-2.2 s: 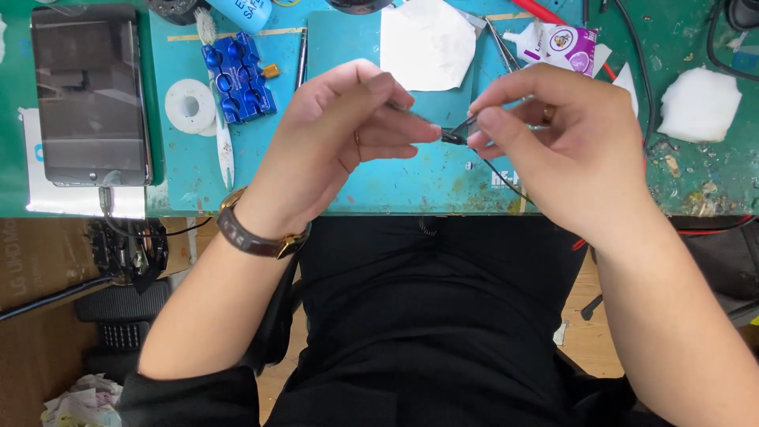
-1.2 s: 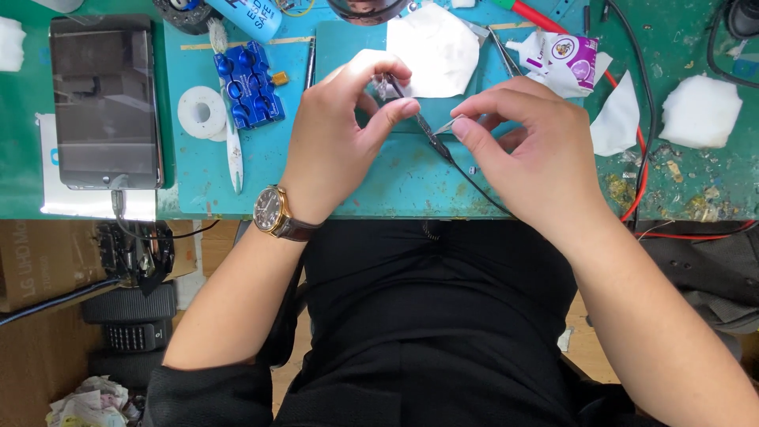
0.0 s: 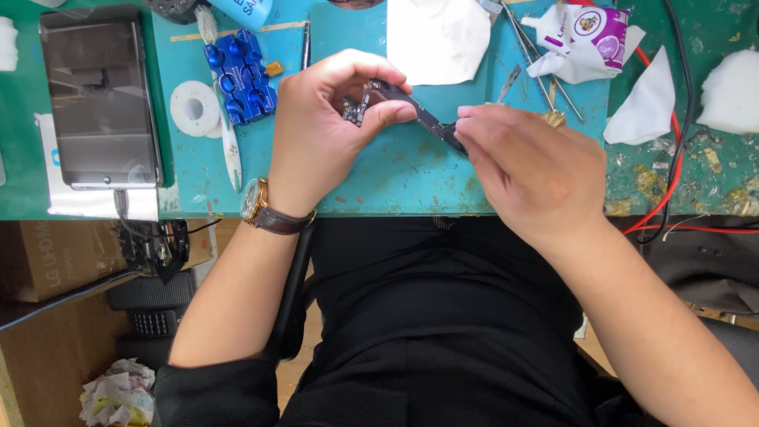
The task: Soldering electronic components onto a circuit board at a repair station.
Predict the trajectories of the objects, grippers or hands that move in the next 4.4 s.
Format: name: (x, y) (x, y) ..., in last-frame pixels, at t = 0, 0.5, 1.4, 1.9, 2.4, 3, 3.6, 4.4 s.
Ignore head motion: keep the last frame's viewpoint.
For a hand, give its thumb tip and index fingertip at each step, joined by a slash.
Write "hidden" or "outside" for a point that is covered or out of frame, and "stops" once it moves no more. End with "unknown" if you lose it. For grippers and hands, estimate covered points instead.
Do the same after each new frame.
narrow phone circuit board: (396, 97) (423, 88) (459, 69) (460, 71) (453, 71) (446, 64) (438, 72) (454, 74)
red test lead with metal clip: (473, 128) (502, 122) (544, 85) (545, 84) (545, 76) (550, 80) (538, 86) (541, 85)
black alligator clip lead: (454, 141) (462, 128) (506, 109) (497, 104) (499, 102) (500, 104) hidden hidden
left hand: (420, 106)/(405, 86) (421, 63)/(413, 64) (448, 38)/(449, 24) (450, 43)/(452, 39) (442, 42)/(420, 29) (585, 177)/(536, 155) outside outside
right hand: (466, 128)/(461, 126) (471, 121)/(481, 102) (520, 84)/(525, 59) (508, 91)/(523, 56) (505, 83)/(518, 50) (508, 85)/(517, 52) (500, 104)/(511, 71) (508, 106)/(520, 75)

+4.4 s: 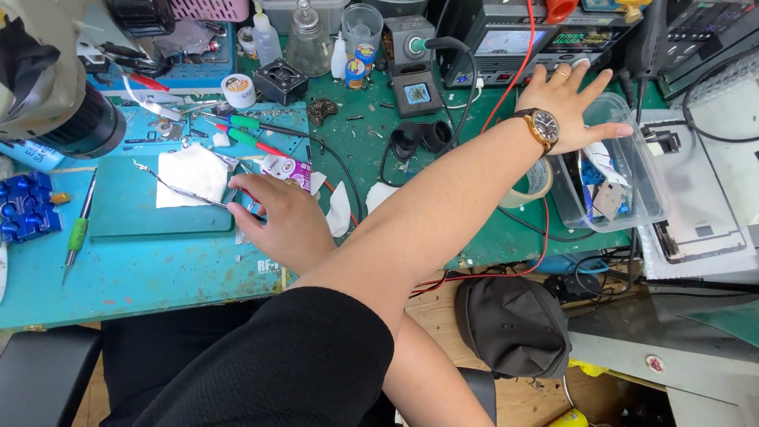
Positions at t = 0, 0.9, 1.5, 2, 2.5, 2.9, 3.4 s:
left hand: (626, 131)/(608, 71) (623, 126)/(596, 61) (625, 123)/(600, 61) (630, 121)/(604, 61) (631, 129)/(615, 65) (631, 125)/(612, 67) (628, 114)/(609, 70)

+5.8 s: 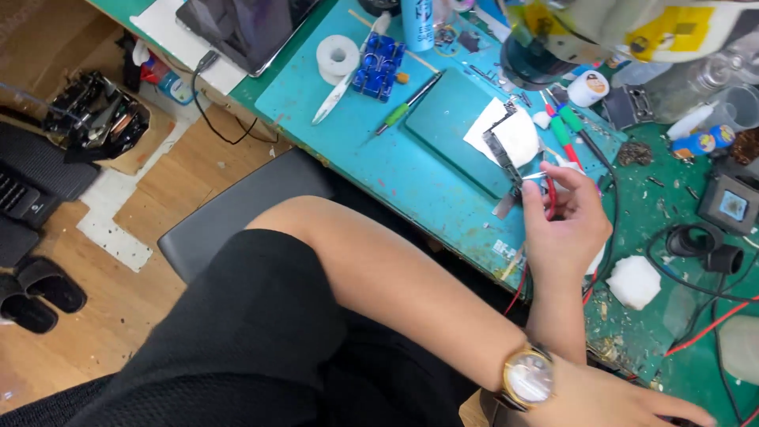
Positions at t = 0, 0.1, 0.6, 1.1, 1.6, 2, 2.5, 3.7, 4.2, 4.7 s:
narrow phone circuit board: (497, 147) (498, 151) (496, 148) (497, 149) (499, 148) (503, 144) (517, 153) (527, 156) (527, 156) (511, 157)
right hand: (532, 182)/(544, 166) (533, 182)/(546, 168) (527, 177)/(541, 165) (528, 177)/(542, 165) (532, 177)/(547, 164) (527, 183)/(543, 164) (531, 190)/(541, 177) (537, 192)/(552, 178) (538, 191)/(555, 178) (528, 190)/(548, 174)

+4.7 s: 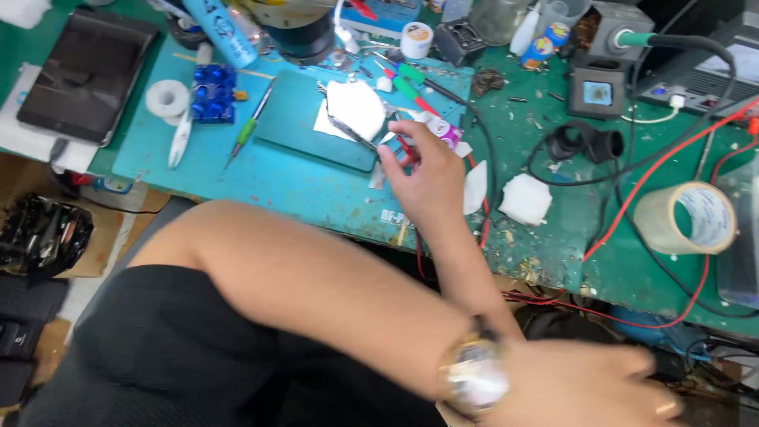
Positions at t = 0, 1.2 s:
red test lead with metal clip: (406, 146) (391, 138)
left hand: (632, 402)/(620, 375) (317, 98)/(320, 98)
right hand: (378, 152)/(387, 130) (406, 124)/(408, 109)

